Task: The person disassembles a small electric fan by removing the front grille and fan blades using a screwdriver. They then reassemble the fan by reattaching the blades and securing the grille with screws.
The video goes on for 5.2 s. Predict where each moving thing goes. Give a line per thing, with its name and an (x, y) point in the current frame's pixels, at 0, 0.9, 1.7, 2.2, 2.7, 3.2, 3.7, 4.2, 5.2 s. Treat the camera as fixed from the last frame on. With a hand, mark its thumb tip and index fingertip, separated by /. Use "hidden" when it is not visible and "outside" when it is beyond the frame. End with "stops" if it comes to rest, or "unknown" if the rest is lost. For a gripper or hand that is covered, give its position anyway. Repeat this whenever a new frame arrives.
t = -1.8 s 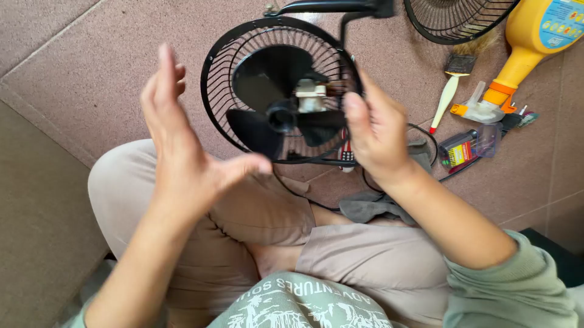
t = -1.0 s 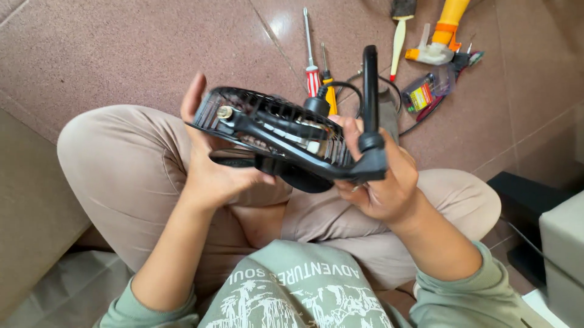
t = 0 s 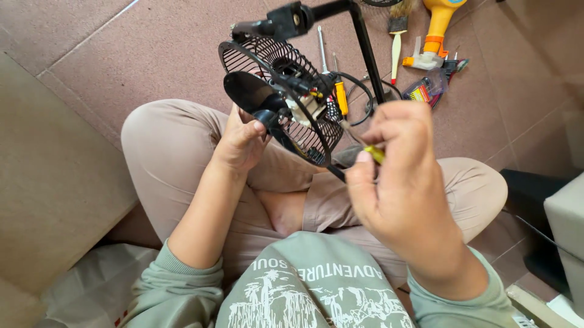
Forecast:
black fan body with rear grille, motor and stand: (290, 96) (274, 99) (276, 108) (284, 104) (316, 91) (318, 77) (291, 76) (251, 54) (251, 55)
black three-blade fan propeller: (265, 115) (264, 96) (238, 122) (249, 113) (288, 92) (266, 95) (213, 81) (210, 72) (254, 89)
small yellow screwdriver: (370, 150) (320, 191) (315, 294) (419, 156) (397, 131) (410, 110) (381, 87) (330, 54) (304, 141)
left hand: (261, 123)/(263, 80) (258, 113)/(246, 66) (232, 119)/(254, 104) (244, 122)/(281, 94) (285, 104)/(265, 75) (261, 91)/(265, 80) (203, 77)/(205, 65) (187, 61)/(207, 58) (235, 93)/(240, 78)
right hand: (359, 150)/(372, 128) (301, 155)/(308, 137) (300, 238)/(296, 214) (389, 115)/(381, 76) (377, 104)/(360, 114) (391, 87)/(373, 97) (360, 73)/(345, 81) (310, 45)/(297, 48) (300, 140)/(307, 139)

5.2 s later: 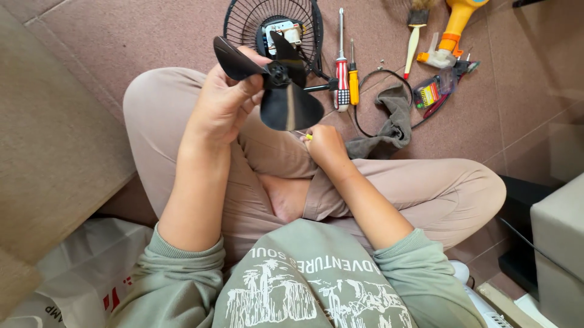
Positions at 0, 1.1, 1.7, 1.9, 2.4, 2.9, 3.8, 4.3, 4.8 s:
black three-blade fan propeller: (276, 76) (319, 139) (326, 145) (329, 147) (331, 150) (322, 145) (274, 82) (299, 98) (319, 115)
small yellow screwdriver: (307, 137) (375, 180) (377, 186) (379, 190) (381, 188) (396, 164) (343, 131) hidden hidden
small silver screw: hidden (332, 150) (337, 155) (340, 158) (342, 159) hidden hidden hidden hidden
left hand: (257, 78)/(261, 63) (306, 145)/(299, 130) (317, 161)/(304, 141) (318, 158)/(307, 143) (321, 160)/(309, 146) (315, 156)/(301, 142) (266, 87)/(260, 63) (279, 100)/(284, 81) (304, 121)/(300, 104)
right hand: (302, 136)/(309, 134) (333, 152)/(345, 147) (335, 158)/(349, 153) (338, 160)/(352, 155) (341, 159)/(356, 155) (367, 140)/(363, 139) (331, 120)/(332, 123) (335, 114)/(332, 108) (390, 107)/(388, 98)

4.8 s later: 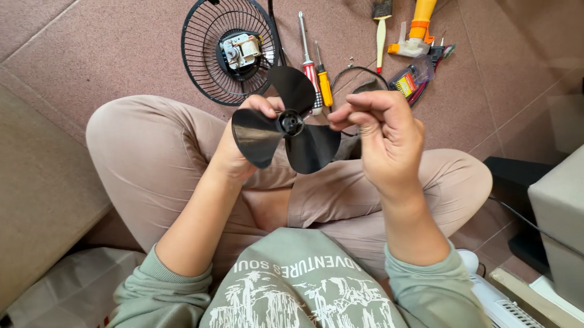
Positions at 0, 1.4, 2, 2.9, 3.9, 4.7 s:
black three-blade fan propeller: (289, 122) (297, 107) (286, 114) (278, 107) (283, 106) (289, 108)
left hand: (274, 130)/(269, 114) (286, 120)/(280, 90) (284, 121)/(270, 77) (272, 120)/(270, 99) (284, 120)/(272, 108) (286, 123)/(277, 109)
right hand: (356, 109)/(352, 99) (330, 111)/(334, 104) (298, 124)/(308, 117) (298, 123)/(326, 105) (298, 123)/(319, 113) (304, 124)/(334, 107)

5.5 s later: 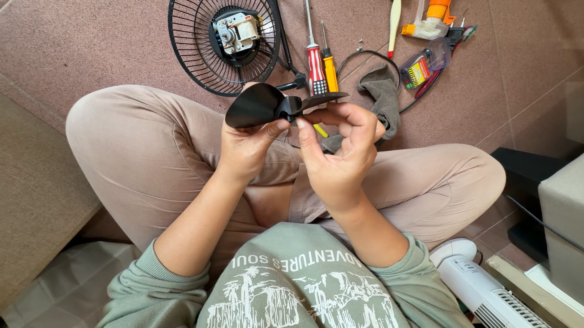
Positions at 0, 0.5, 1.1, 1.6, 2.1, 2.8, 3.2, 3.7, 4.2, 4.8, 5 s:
black three-blade fan propeller: (287, 106) (287, 105) (289, 100) (285, 100) (287, 108) (302, 88) (283, 99) (288, 96) (282, 94) (289, 96) (288, 96)
small silver screw: (297, 115) (298, 116) (299, 111) (293, 107) (290, 107) (307, 82) (286, 97) (291, 93) (284, 97) (291, 92) (291, 92)
left hand: (289, 124)/(279, 114) (284, 121)/(274, 101) (288, 116)/(279, 103) (275, 110)/(272, 90) (272, 104)/(285, 104) (258, 109)/(266, 67) (274, 110)/(275, 67) (272, 109)/(276, 72) (282, 109)/(279, 78) (279, 110)/(281, 82) (272, 113)/(281, 82)
right hand: (301, 123)/(336, 107) (299, 123)/(321, 114) (303, 114)/(335, 97) (304, 117)/(315, 112) (322, 126)/(323, 117) (310, 126)/(326, 94) (281, 144)/(299, 101) (307, 109)/(310, 104) (295, 105)/(300, 104) (315, 94)/(314, 88) (310, 101)/(308, 95)

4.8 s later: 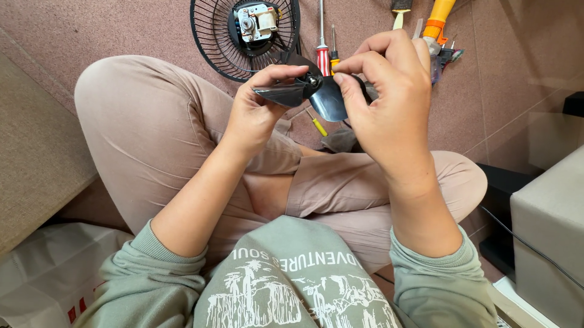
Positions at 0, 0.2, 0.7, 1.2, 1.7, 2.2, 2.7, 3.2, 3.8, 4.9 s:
black three-blade fan propeller: (310, 85) (311, 84) (304, 89) (299, 86) (289, 70) (229, 16) (233, 23) (229, 30) (224, 34) (222, 35)
small silver screw: (313, 81) (313, 80) (306, 75) (298, 69) (289, 63) (237, 29) hidden hidden hidden hidden
left hand: (299, 97)/(304, 71) (294, 97)/(303, 71) (297, 98)/(304, 74) (297, 95)/(297, 70) (267, 82)/(268, 32) (223, 11)/outside (224, 16)/(210, 2) (222, 23)/(212, 10) (218, 21)/(212, 9) (216, 26)/(207, 10)
right hand: (342, 81)/(343, 74) (337, 87)/(338, 79) (326, 86)/(325, 84) (313, 82)/(321, 81) (320, 89)/(313, 61) (234, 61)/(246, 28) (311, 40)/(313, 18) (300, 37)/(300, 26) stops

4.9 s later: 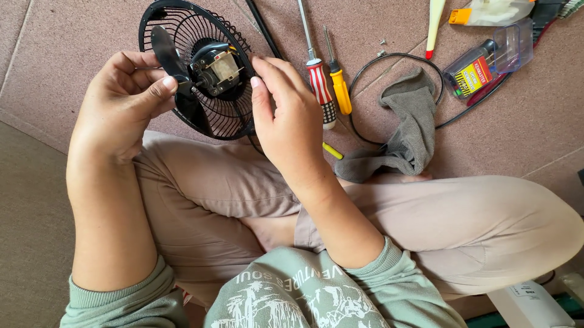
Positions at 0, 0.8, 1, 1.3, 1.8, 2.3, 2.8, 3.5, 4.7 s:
black fan body with rear grille, motor and stand: (210, 70) (208, 69) (206, 70) (204, 72) (197, 83) (219, 168) (114, 147) (196, 211) (215, 223)
black three-blade fan propeller: (182, 84) (189, 87) (188, 87) (188, 88) (188, 105) (211, 227) (127, 220) (201, 272) (214, 280)
screwdriver with American flag handle: (318, 82) (318, 82) (318, 82) (318, 82) (318, 82) (318, 82) (318, 82) outside hidden
left hand: (169, 80)/(157, 61) (184, 78)/(160, 69) (183, 82)/(163, 70) (186, 91)/(167, 71) (188, 122)/(135, 38) (202, 264)/(108, 111) (125, 256)/outside (177, 273)/outside (196, 276)/outside
right hand: (257, 79)/(255, 58) (255, 81)/(251, 59) (252, 81)/(250, 60) (239, 88)/(251, 58) (237, 108)/(224, 62) outside (316, 60)/(340, 46) outside outside

